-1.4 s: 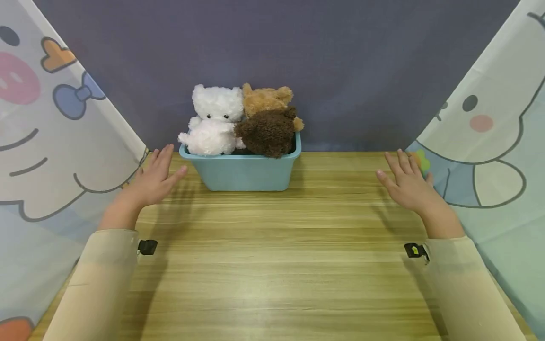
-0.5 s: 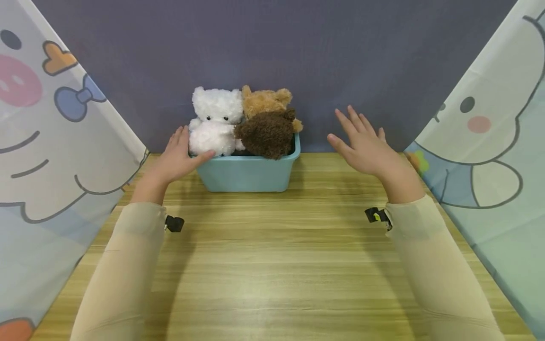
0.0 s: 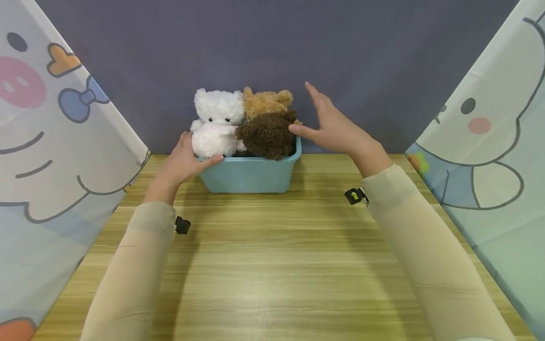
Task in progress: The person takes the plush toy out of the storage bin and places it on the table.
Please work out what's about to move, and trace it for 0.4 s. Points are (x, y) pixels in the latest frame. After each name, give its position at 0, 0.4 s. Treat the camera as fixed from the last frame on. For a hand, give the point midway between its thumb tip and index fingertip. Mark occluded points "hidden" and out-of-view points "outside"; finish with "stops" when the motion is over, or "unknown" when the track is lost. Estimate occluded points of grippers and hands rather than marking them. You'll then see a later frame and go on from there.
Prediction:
right hand: (296, 102) (259, 127)

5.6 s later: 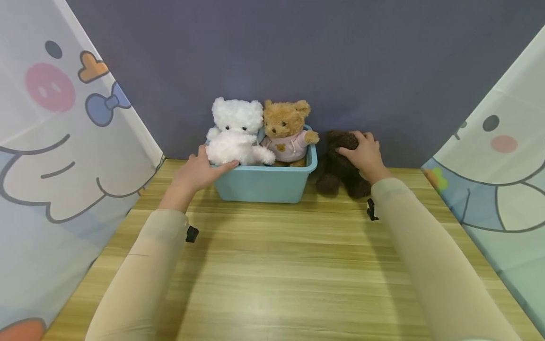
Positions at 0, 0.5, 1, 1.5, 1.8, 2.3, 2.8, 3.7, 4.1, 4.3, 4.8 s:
white teddy bear with pale pink body: (235, 151) (235, 151) (235, 151) (235, 151) (235, 151) (235, 151) (222, 149) (223, 150) (223, 150) (222, 151) (225, 144)
right hand: (347, 137) (349, 143) (350, 126) (349, 85) (293, 87) (219, 130) (207, 142) (208, 144) (210, 143) (210, 142) (219, 118)

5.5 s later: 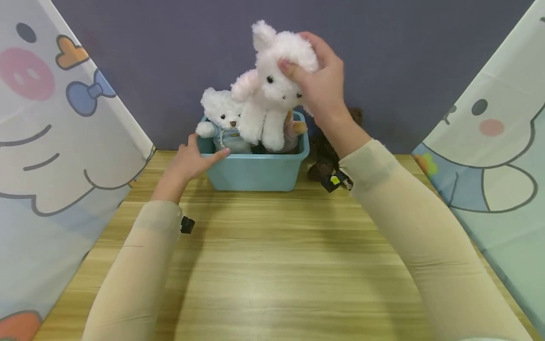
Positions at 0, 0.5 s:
white teddy bear with pale pink body: (271, 93) (344, 78)
right hand: (286, 43) (388, 32)

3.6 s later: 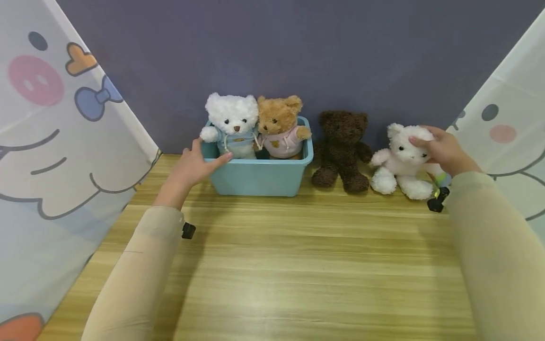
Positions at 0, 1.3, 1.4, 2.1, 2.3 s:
right hand: (421, 128) (419, 90) (410, 84) (308, 88) unknown

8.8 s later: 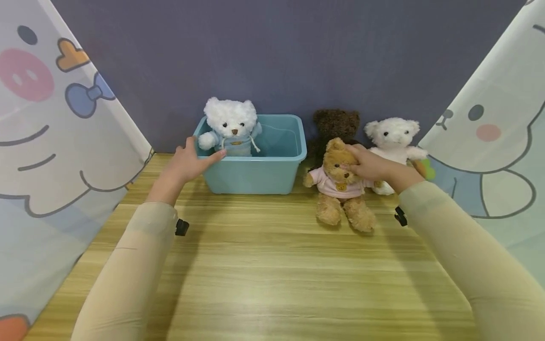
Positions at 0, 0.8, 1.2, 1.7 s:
right hand: (345, 155) (345, 143) (343, 135) unknown

